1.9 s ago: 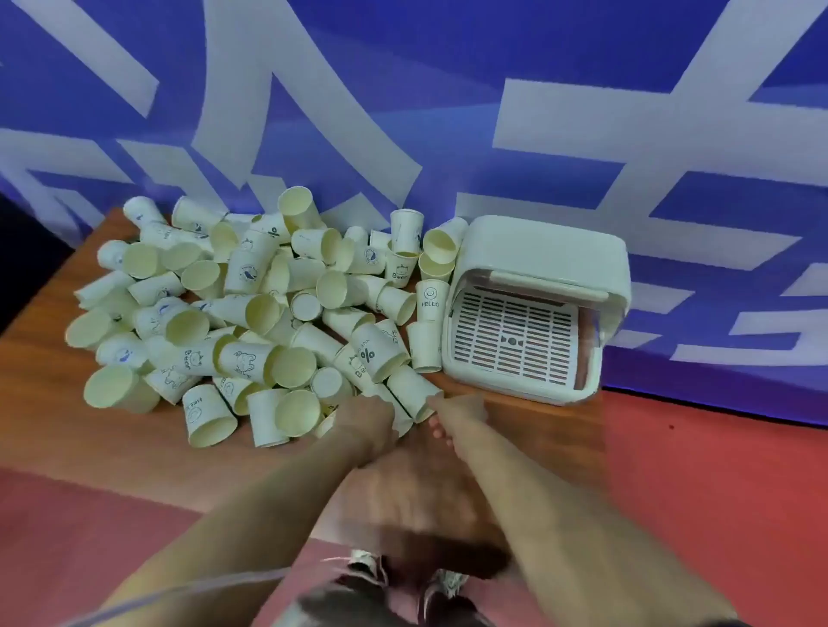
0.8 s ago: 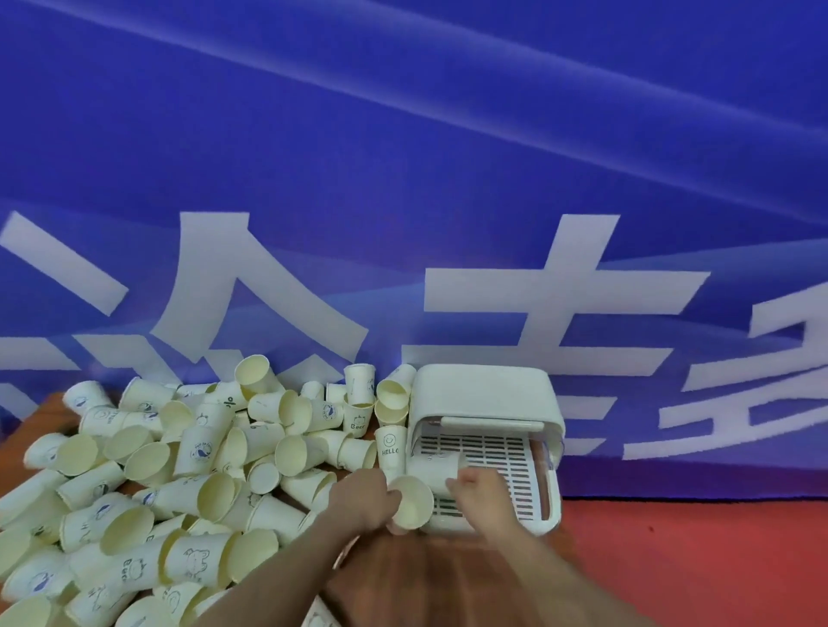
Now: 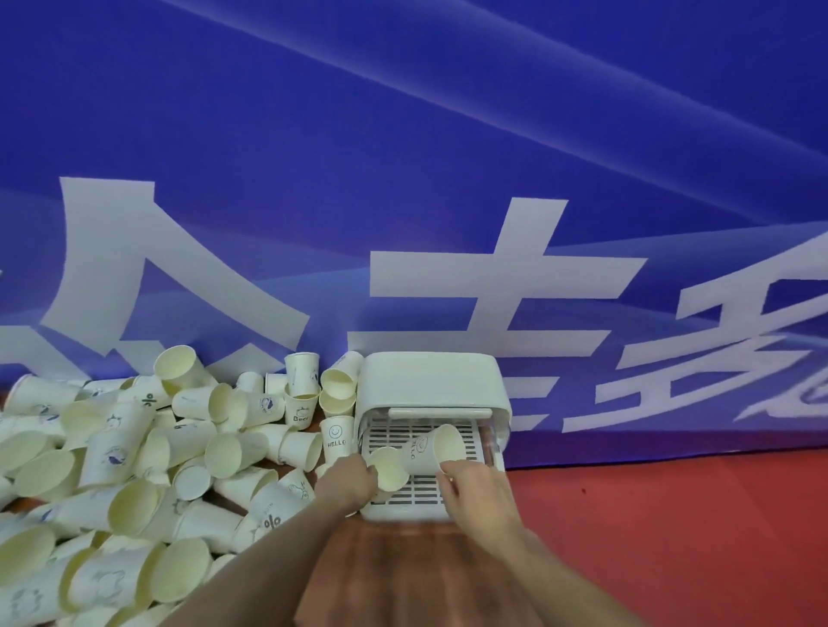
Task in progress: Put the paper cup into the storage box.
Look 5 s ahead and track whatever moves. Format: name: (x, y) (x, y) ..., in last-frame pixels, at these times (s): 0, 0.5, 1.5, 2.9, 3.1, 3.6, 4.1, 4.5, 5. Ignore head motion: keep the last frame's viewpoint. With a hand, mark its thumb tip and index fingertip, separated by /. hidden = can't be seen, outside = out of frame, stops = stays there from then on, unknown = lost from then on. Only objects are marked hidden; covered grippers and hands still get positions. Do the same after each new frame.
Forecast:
white paper cup: (386, 472) (386, 491) hidden hidden hidden hidden hidden hidden hidden
white paper cup: (433, 450) (404, 457) (384, 481) hidden hidden hidden hidden hidden (388, 487)
left hand: (370, 463)/(363, 475) (373, 468)/(358, 485) (290, 469)/(269, 499) outside outside unknown
right hand: (443, 471)/(451, 489) (424, 509)/(431, 507) (398, 498)/(393, 490) outside outside outside (171, 449)/(174, 450) (293, 475)/(285, 472) (312, 494)/(307, 486)

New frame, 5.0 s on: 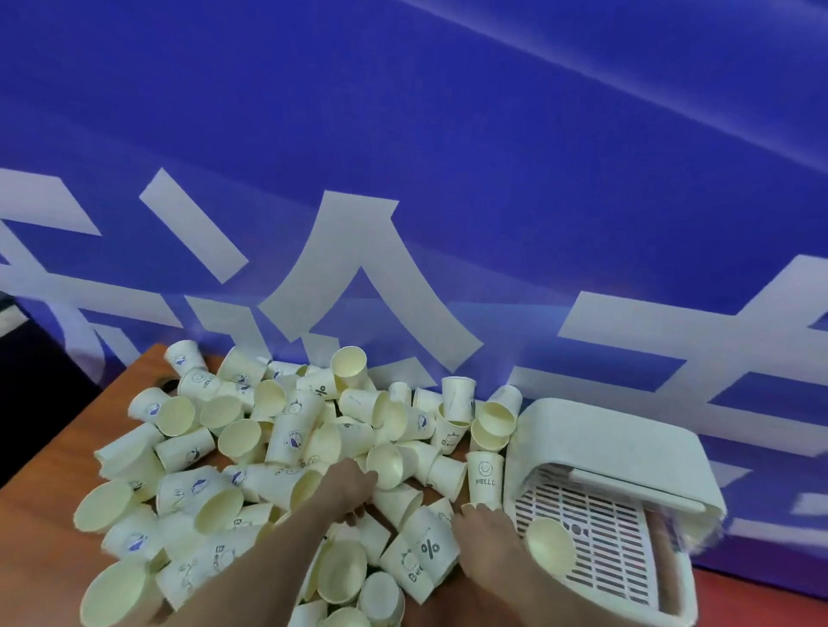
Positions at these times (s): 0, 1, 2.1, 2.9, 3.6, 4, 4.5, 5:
white paper cup: (392, 464) (420, 477) (575, 540) (564, 551) hidden hidden hidden hidden
paper cup with percent sign: (432, 540) (480, 529) (676, 572) (628, 544) (561, 547) (554, 545) (575, 560) (604, 580)
left hand: (370, 476)/(362, 504) (402, 486)/(396, 502) (542, 526)/(535, 532) (524, 503)/(505, 521) (446, 486)/(434, 508) (428, 481)/(419, 498) (414, 497)/(403, 509) (290, 584)/(271, 613)
right hand: (472, 536)/(462, 523) (504, 519)/(516, 539) (712, 591)/outside (655, 551)/(672, 588) (583, 540)/(585, 553) (565, 535)/(575, 547) (512, 518)/(524, 514) (449, 548)/(465, 551)

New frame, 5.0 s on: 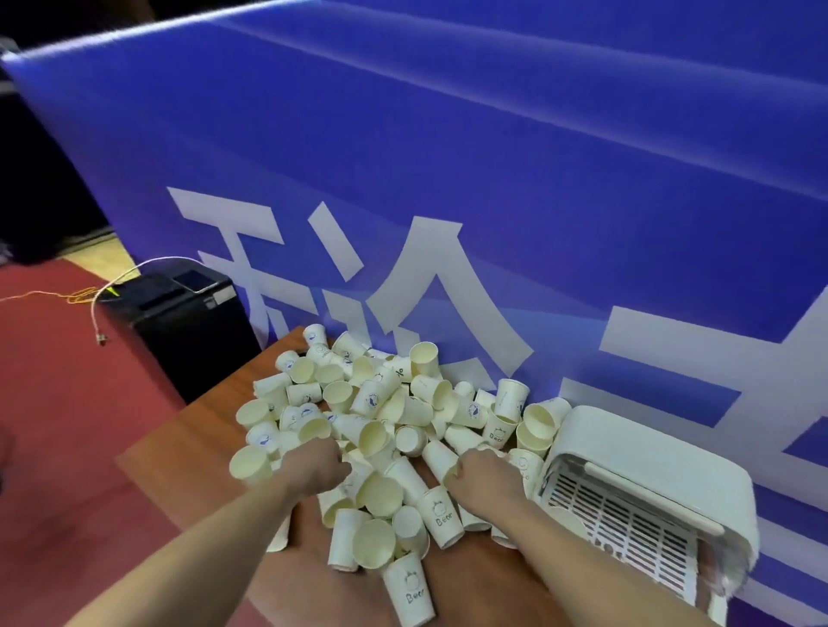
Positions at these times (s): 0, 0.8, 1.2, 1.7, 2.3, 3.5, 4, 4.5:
white paper cup: (252, 467) (252, 467) (252, 467) (244, 460) (289, 401) (549, 491) (566, 529) (565, 523)
paper cup with blue logo: (312, 424) (312, 424) (312, 424) (302, 422) (338, 381) (627, 532) (655, 566) (602, 510)
left hand: (341, 467)/(326, 473) (204, 479)/(197, 481) (207, 461)/(191, 472) (220, 449)/(209, 457) (268, 393)/(255, 399) (543, 471)/(527, 470) (565, 505)/(557, 490) (542, 492)/(518, 478)
right hand: (451, 475)/(464, 482) (339, 447)/(346, 453) (316, 417)/(323, 419) (319, 406)/(318, 413) (355, 373)/(359, 383) (656, 541)/(661, 555) (682, 582)/(694, 609) (629, 528)/(646, 548)

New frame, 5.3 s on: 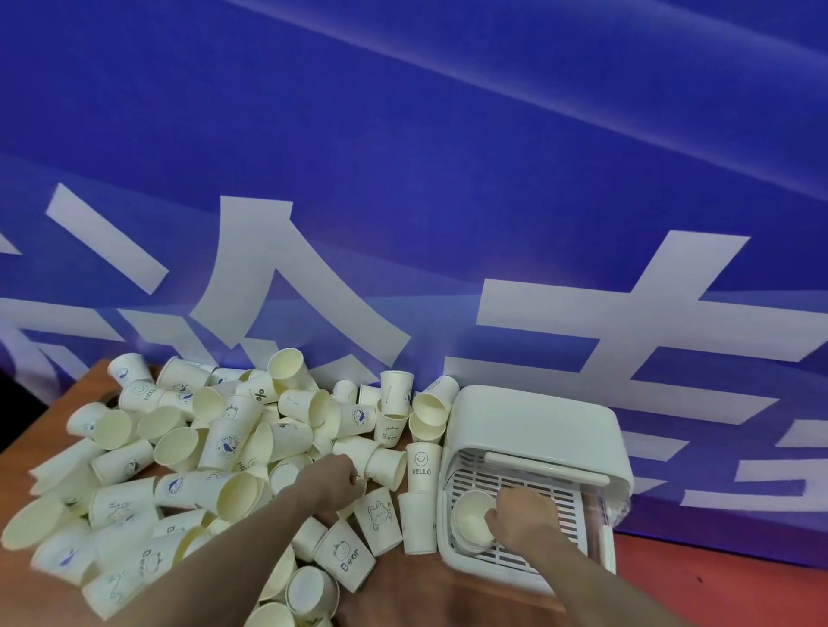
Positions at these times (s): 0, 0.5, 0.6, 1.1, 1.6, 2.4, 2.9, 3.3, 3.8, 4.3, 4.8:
white paper cup: (230, 494) (230, 494) (230, 494) (230, 494) (230, 494) (216, 488) (238, 466) (322, 476) (469, 507) (489, 514) (485, 526)
white paper cup: (278, 441) (278, 441) (278, 441) (278, 441) (278, 441) (269, 447) (305, 442) (397, 459) (524, 498) (546, 517) (551, 533)
left hand: (356, 486)/(340, 495) (341, 471)/(323, 480) (326, 473)/(307, 483) (187, 493)/(161, 508) (200, 482)/(160, 493) (207, 474)/(190, 478) (223, 453)/(213, 465) (309, 463)/(288, 477) (442, 487)/(423, 505) (462, 490)/(449, 508) (471, 499)/(449, 508)
right hand: (497, 506)/(501, 514) (457, 505)/(472, 510) (430, 496)/(445, 502) (318, 462)/(330, 472) (267, 439)/(278, 447) (273, 435)/(277, 444) (310, 442)/(317, 452) (406, 465)/(418, 477) (549, 512)/(559, 528) (574, 531)/(590, 557) (579, 547)/(598, 576)

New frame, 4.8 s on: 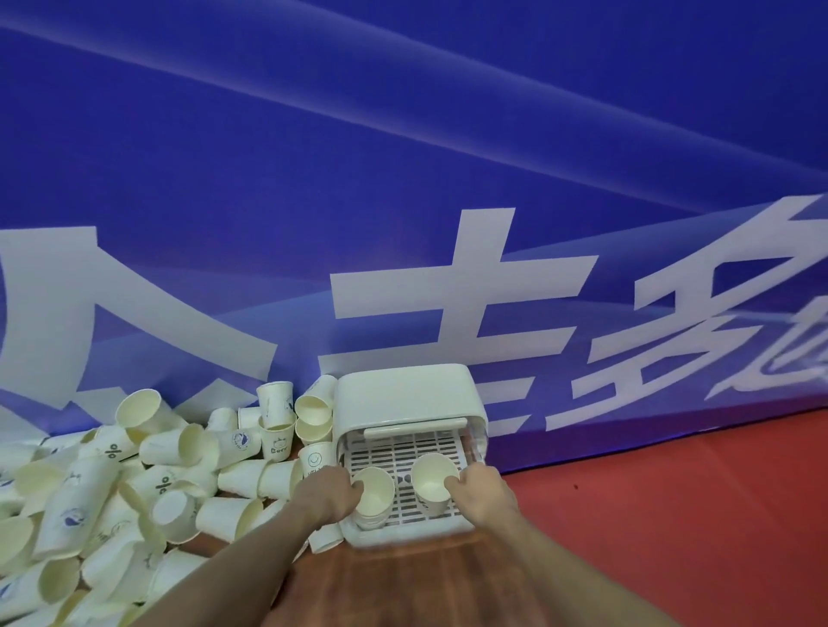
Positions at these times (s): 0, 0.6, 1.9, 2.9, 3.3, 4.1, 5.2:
white paper cup: (433, 481) (369, 463) hidden hidden hidden (355, 507) hidden
white paper cup: (171, 447) (171, 447) (171, 447) (171, 436) (172, 439) (283, 474) (369, 493)
paper cup with blue logo: (230, 446) (230, 446) (230, 446) (220, 447) (217, 446) (339, 464) (418, 464)
left hand: (361, 477)/(343, 493) (297, 461)/(284, 479) (128, 468)/(114, 492) (183, 433)/(169, 454) (150, 438)/(137, 453) (270, 467)/(250, 487) (347, 467)/(334, 483)
right hand: (451, 481)/(466, 498) (386, 464)/(403, 480) (213, 439)/(238, 443) (224, 436)/(238, 447) (231, 431)/(241, 439) (357, 466)/(371, 478) (439, 469)/(459, 480)

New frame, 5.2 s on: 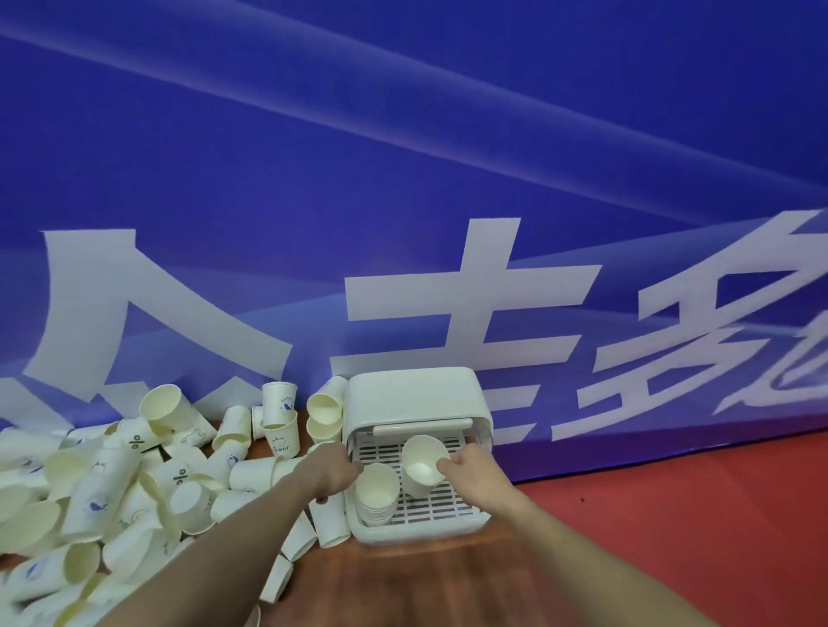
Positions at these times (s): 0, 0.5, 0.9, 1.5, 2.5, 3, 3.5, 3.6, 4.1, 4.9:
paper cup with blue logo: (423, 463) (369, 470) (370, 485) (361, 492) stops
white paper cup: (71, 468) (71, 468) (71, 468) (71, 468) (71, 468) (69, 456) (64, 450) (66, 445) (194, 468) (370, 454)
white paper cup: (169, 408) (169, 408) (169, 408) (169, 408) (169, 408) (165, 419) (172, 429) (180, 432) (261, 457) (427, 457)
left hand: (357, 465)/(345, 480) (301, 469)/(284, 487) (273, 532)/(252, 551) (182, 500)/(158, 521) (33, 468)/(26, 482) (37, 451)/(30, 454) (38, 439)/(23, 459) (39, 438)/(24, 455) (175, 470)/(150, 487) (349, 451)/(334, 462)
right hand: (442, 468)/(462, 479) (391, 470)/(410, 477) (384, 493)/(396, 510) (294, 454)/(316, 462) (156, 420)/(175, 442) (175, 410)/(183, 428) (189, 422)/(192, 439) (194, 428)/(199, 448) (281, 464)/(288, 478) (448, 458)/(451, 489)

